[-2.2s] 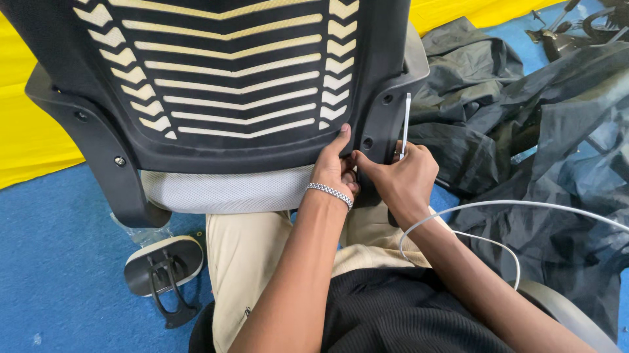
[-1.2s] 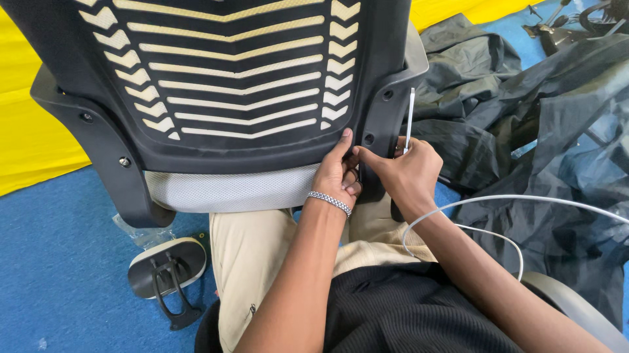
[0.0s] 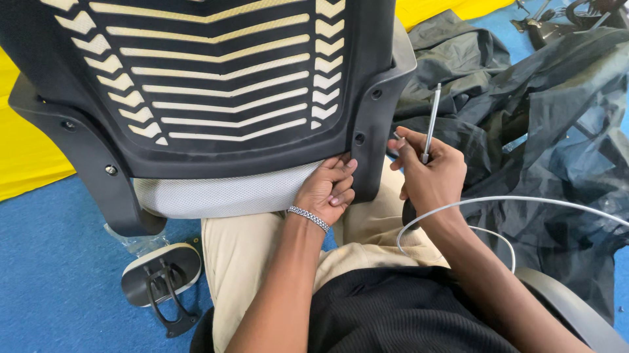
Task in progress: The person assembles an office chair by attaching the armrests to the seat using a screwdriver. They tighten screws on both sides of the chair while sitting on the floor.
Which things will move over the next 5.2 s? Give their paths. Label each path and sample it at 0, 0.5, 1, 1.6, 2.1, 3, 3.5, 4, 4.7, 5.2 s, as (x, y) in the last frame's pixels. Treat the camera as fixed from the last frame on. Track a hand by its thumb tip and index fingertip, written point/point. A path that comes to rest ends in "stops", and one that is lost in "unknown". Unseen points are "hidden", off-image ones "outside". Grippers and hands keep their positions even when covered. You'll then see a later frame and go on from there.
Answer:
black-handled screwdriver: (426, 156) (404, 158) (401, 151) (381, 142) (383, 154) (397, 156) (391, 150) (382, 146) (390, 148) (392, 194)
small silver screw: (397, 136) (365, 142) stops
left hand: (353, 162)/(350, 160) (355, 163)/(357, 158) (356, 163)/(358, 157) (357, 164)/(356, 156) (353, 161)/(356, 156) (340, 140)/(342, 157) (341, 139)/(344, 156) (342, 140)/(347, 153) (354, 141)/(353, 153) (359, 140)/(359, 149)
right hand: (403, 144)/(400, 132) (372, 150)/(371, 141) (369, 140)/(375, 137) (369, 127)/(379, 153) (359, 148)/(373, 150) (369, 149)/(373, 144) (364, 139)/(367, 137) (356, 144)/(368, 136) (359, 137)/(380, 150) (381, 191)/(377, 162)

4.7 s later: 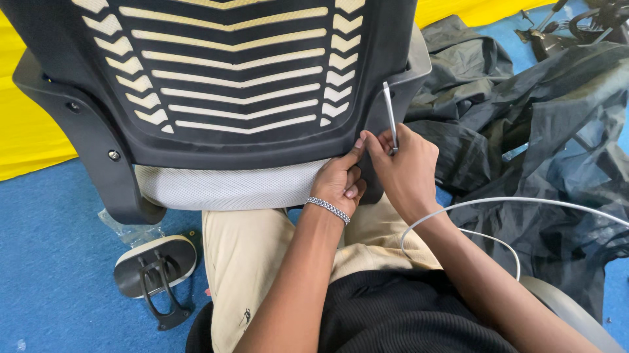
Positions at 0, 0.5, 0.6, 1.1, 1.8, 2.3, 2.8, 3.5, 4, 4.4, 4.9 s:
black-handled screwdriver: (395, 147) (396, 193) (403, 189) (402, 206) (399, 207) (405, 208) (406, 197) (419, 190) (413, 181) (413, 175) (408, 185)
right hand: (365, 135)/(386, 150) (386, 190)/(382, 161) (396, 180)/(391, 150) (394, 183)/(397, 201) (397, 179)/(393, 202) (389, 186)/(397, 195) (399, 192)/(402, 200) (422, 206)/(430, 164) (416, 210)/(422, 174) (417, 183)/(423, 167) (412, 204)/(416, 176)

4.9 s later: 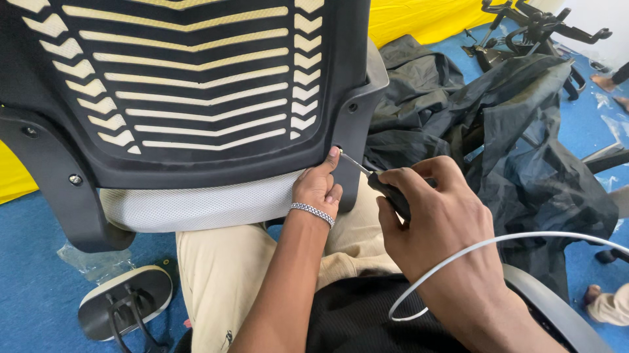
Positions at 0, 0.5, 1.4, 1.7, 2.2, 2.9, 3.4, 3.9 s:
black-handled screwdriver: (379, 183) (380, 191) (378, 192) (380, 195) (375, 198) (417, 173) (361, 140) (352, 120)
small silver screw: (340, 150) (340, 149) (342, 150) (340, 150) (337, 148) (320, 149) stops
black office chair with slatted back: (206, 112) (207, 111) (208, 109) (206, 109) (204, 109) (201, 116) (198, 116) (189, 126)
left hand: (334, 147)/(331, 160) (332, 146)/(328, 162) (335, 148)/(326, 163) (335, 147)/(329, 159) (328, 146)/(330, 156) (320, 154)/(320, 160) (313, 154)/(315, 159) (312, 142)/(310, 145)
right hand: (383, 201)/(386, 175) (384, 209)/(389, 195) (371, 210)/(404, 180) (383, 216)/(397, 186) (380, 221)/(391, 187) (392, 171)/(389, 174) (335, 144)/(334, 129) (331, 128)/(331, 121)

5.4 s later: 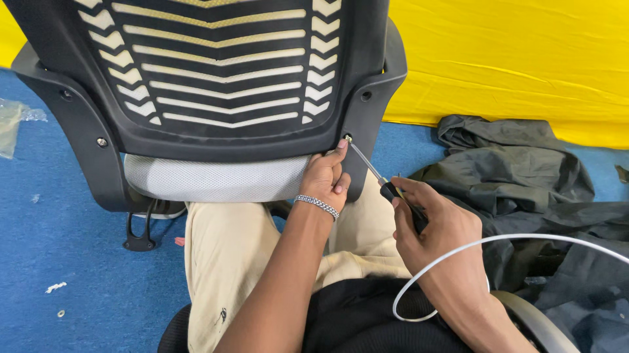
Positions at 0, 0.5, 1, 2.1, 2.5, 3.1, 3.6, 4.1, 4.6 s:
black-handled screwdriver: (390, 191) (381, 195) (374, 197) (383, 179) (378, 187) (390, 184) (385, 187) (383, 197) (381, 196)
right hand: (396, 203)/(398, 181) (371, 205)/(387, 190) (369, 206)/(381, 195) (391, 192)/(397, 177) (380, 213)/(395, 180) (387, 194)/(419, 174) (387, 203)/(399, 197) (367, 213)/(392, 198) (383, 193)/(372, 212)

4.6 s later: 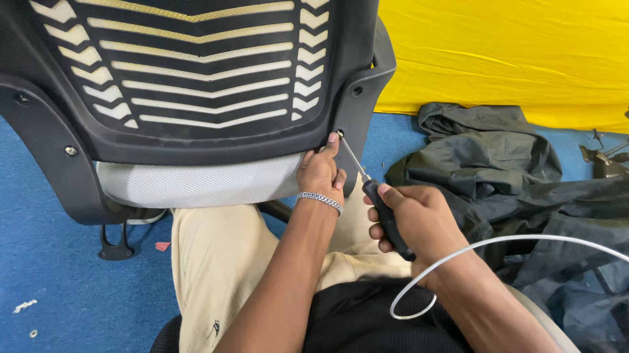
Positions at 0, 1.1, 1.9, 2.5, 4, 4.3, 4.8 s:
left hand: (335, 132)/(329, 147) (336, 132)/(328, 149) (314, 117)/(320, 134) (329, 123)/(324, 138) (338, 132)/(330, 143) (337, 132)/(335, 136) (340, 131)/(334, 139)
right hand: (376, 188)/(365, 207) (380, 177)/(362, 184) (371, 203)/(372, 203) (372, 198)/(372, 207) (393, 180)/(376, 194) (371, 210)/(379, 199) (380, 196)/(393, 191)

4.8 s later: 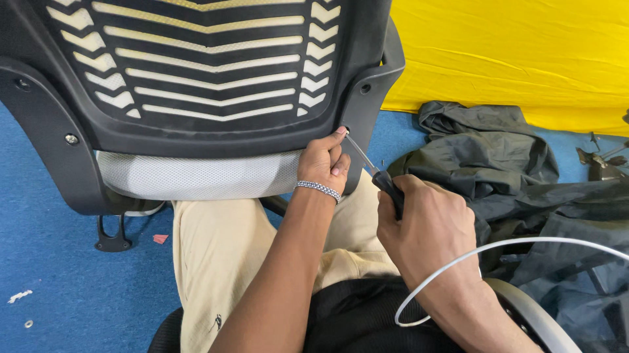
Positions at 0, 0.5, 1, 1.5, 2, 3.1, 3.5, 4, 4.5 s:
right hand: (384, 193)/(396, 188) (387, 179)/(371, 185) (378, 197)/(386, 201) (379, 183)/(387, 199) (388, 184)/(379, 199) (388, 179)/(376, 197) (381, 194)/(391, 201) (386, 179)/(364, 185) (372, 197)/(380, 202)

